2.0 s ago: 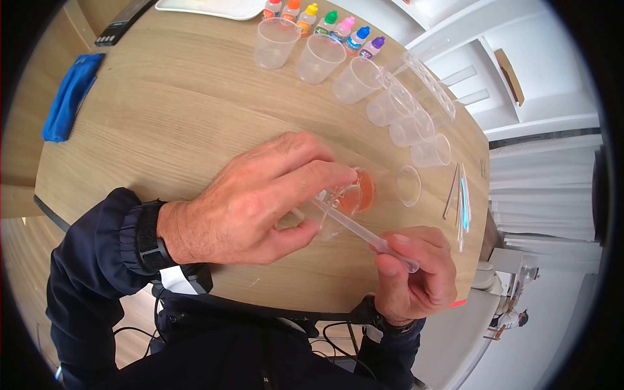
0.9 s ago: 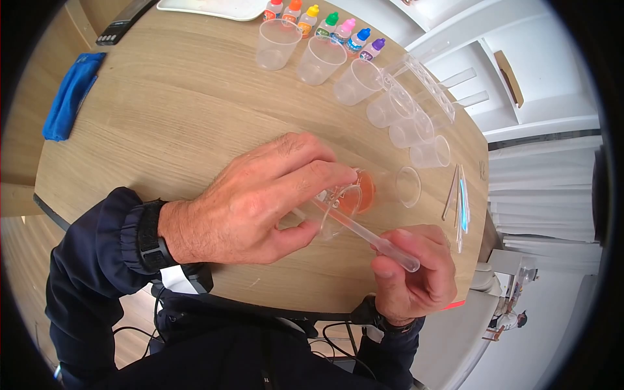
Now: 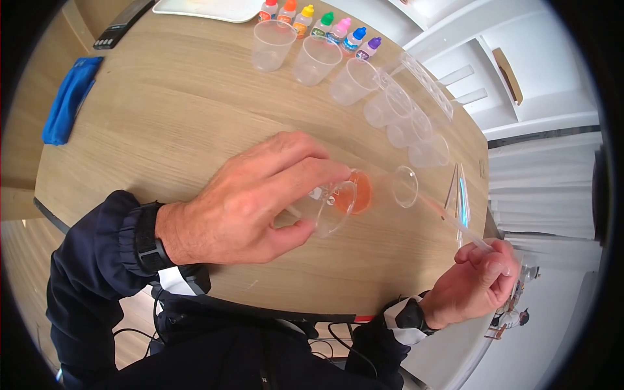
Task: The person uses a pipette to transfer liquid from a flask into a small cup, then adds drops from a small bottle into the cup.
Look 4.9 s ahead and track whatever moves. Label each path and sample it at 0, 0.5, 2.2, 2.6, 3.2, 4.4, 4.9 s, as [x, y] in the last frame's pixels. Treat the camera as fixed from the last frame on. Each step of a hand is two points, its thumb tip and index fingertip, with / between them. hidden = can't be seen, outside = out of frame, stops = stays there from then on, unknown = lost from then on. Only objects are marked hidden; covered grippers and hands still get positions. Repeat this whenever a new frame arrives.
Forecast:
clear plastic pipette: [453, 222] [405, 238] [359, 232] [359, 233] [423, 244] [354, 238] [348, 234]
right hand: [499, 263]/[496, 243] [434, 288]/[463, 247] [349, 258]/[389, 229] [347, 260]/[388, 229] [476, 296]/[488, 256] [343, 264]/[385, 238] [341, 259]/[376, 242]

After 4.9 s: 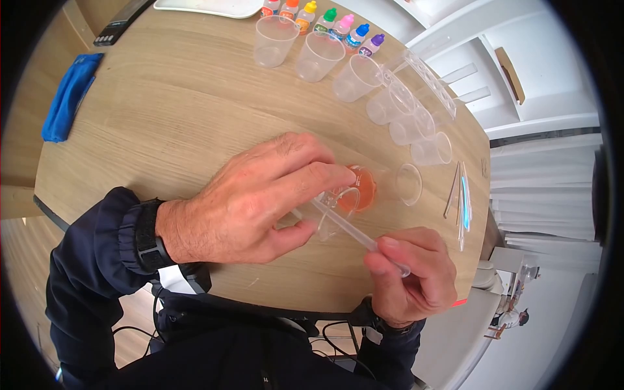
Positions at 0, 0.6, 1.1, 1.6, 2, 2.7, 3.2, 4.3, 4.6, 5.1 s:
small clear beaker: [321, 208] [320, 208] [320, 201] [319, 204] [320, 208] [319, 202] [321, 194] [323, 200] [322, 197] [312, 196]
clear plastic pipette: [353, 232] [357, 235] [450, 223] [380, 248] [349, 232] [393, 241] [451, 225] [375, 236] [370, 230] [360, 234]
left hand: [304, 222]/[349, 177] [304, 221]/[350, 175] [306, 217]/[348, 170] [305, 220]/[347, 173] [304, 222]/[349, 177] [302, 217]/[348, 170] [303, 210]/[344, 161] [310, 225]/[352, 172] [310, 224]/[349, 169] [299, 225]/[335, 172]
right hand: [345, 257]/[381, 240] [345, 263]/[390, 235] [499, 271]/[498, 251] [390, 285]/[432, 259] [342, 259]/[380, 243] [410, 287]/[447, 256] [495, 273]/[495, 252] [369, 250]/[407, 236] [364, 247]/[399, 234] [353, 255]/[381, 244]

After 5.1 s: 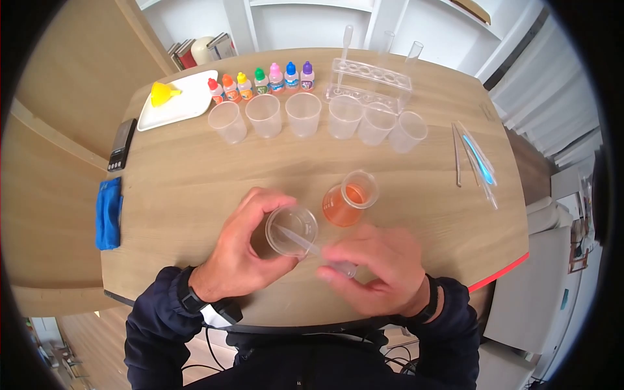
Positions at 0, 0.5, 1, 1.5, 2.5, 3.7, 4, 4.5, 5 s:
small clear beaker: [290, 230] [283, 249] stops
clear plastic pipette: [314, 249] [302, 272] [295, 275] stops
left hand: [293, 255]/[295, 206] [286, 269]/[290, 220] [285, 264]/[285, 212] [287, 271]/[288, 215] [289, 272]/[290, 216] unknown
right hand: [323, 266]/[326, 251] [301, 282]/[295, 268] [288, 282]/[278, 259] [289, 286]/[279, 265] stops

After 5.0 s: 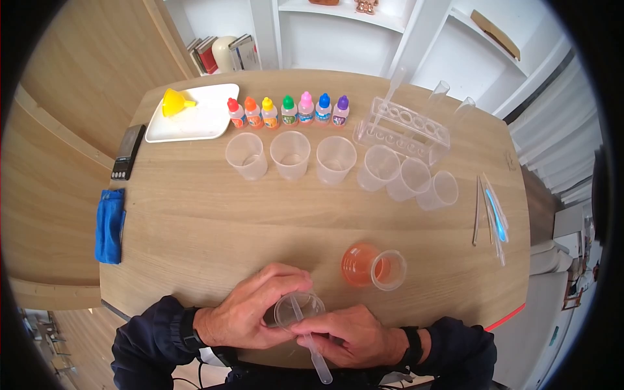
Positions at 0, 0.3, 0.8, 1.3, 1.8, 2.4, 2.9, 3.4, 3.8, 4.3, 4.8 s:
small clear beaker: [298, 310] [298, 310] [298, 309] [298, 309] [301, 307] [294, 293] [294, 292] [197, 194] [172, 171] [171, 172] [171, 178]
clear plastic pipette: [309, 339] [309, 339] [310, 339] [310, 341] [316, 340] [325, 326] [313, 321] [191, 181] [172, 151] [177, 150] [181, 156]
left hand: [301, 327]/[311, 283] [301, 327]/[311, 283] [302, 329]/[311, 283] [301, 326]/[311, 283] [300, 322]/[310, 284] [295, 309]/[301, 271] [293, 314]/[301, 270] [212, 214]/[192, 171] [186, 176]/[168, 156] [192, 176]/[166, 164] [181, 189]/[158, 146]
right hand: [302, 343]/[296, 328] [303, 345]/[297, 329] [301, 349]/[297, 329] [299, 355]/[297, 331] [302, 360]/[302, 332] [314, 337]/[312, 319] [308, 341]/[315, 314] [308, 339]/[309, 317] stops

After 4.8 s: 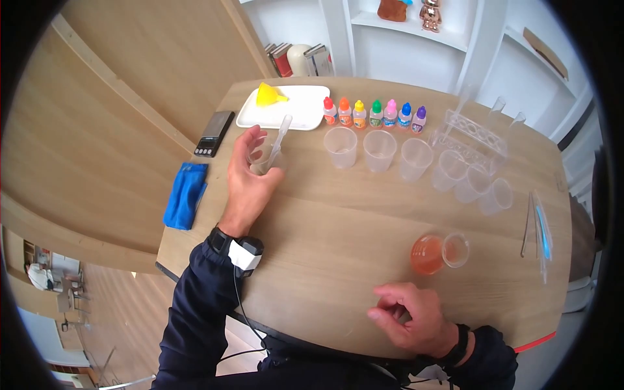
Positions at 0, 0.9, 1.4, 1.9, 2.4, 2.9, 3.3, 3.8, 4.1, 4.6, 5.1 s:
small clear beaker: [264, 158] [261, 154] [255, 151] [249, 148] [239, 145] stops
clear plastic pipette: [279, 139] [268, 129] [261, 125] [253, 124] [240, 125] stops
dropper bottle with red collar: [330, 115] [330, 115] [330, 115] [330, 115] [330, 115] [330, 115] [325, 113] [314, 138] [352, 282] [362, 296] [364, 292]
red bottle cap: [328, 102] [328, 102] [328, 102] [328, 102] [328, 102] [328, 102] [324, 102] [300, 130] [378, 285] [386, 296] [385, 293]
left hand: [276, 167]/[258, 128] [272, 160]/[247, 132] [270, 156]/[243, 131] [267, 153]/[237, 133] [250, 142]/[214, 121] [321, 120]/[309, 93] [331, 117]/[321, 101] [321, 146]/[314, 127] [364, 296]/[372, 271] [362, 303]/[377, 281] [361, 303]/[379, 277]

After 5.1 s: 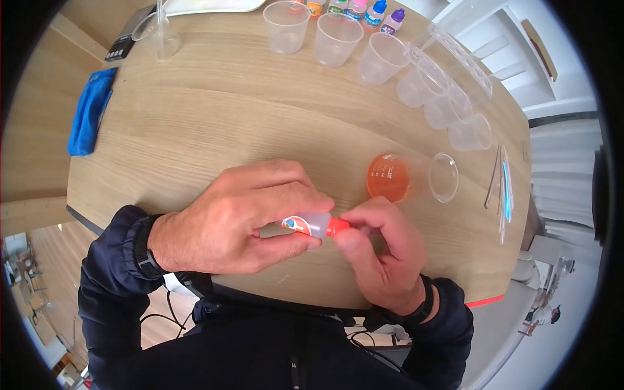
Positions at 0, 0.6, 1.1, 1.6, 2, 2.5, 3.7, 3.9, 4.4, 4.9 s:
dropper bottle with red collar: [305, 224] [301, 219] [299, 217] [288, 170] [386, 154] [457, 154] [448, 156] [447, 156] [294, 160] [294, 198]
red bottle cap: [338, 228] [340, 225] [347, 227] [346, 229] [350, 234] [353, 238] [353, 238] [352, 238] [354, 225] [345, 229]
left hand: [302, 241]/[329, 205] [297, 236]/[328, 203] [303, 241]/[330, 202] [298, 208]/[324, 154] [389, 189]/[418, 115] [455, 183]/[488, 87] unknown
right hand: [329, 246]/[341, 217] [329, 232]/[342, 205] [334, 236]/[345, 217] [334, 237]/[342, 219] [334, 243]/[347, 230] [339, 249]/[354, 235] [338, 249]/[356, 236] [337, 249]/[354, 236] [340, 242]/[349, 218] [328, 246]/[340, 218]

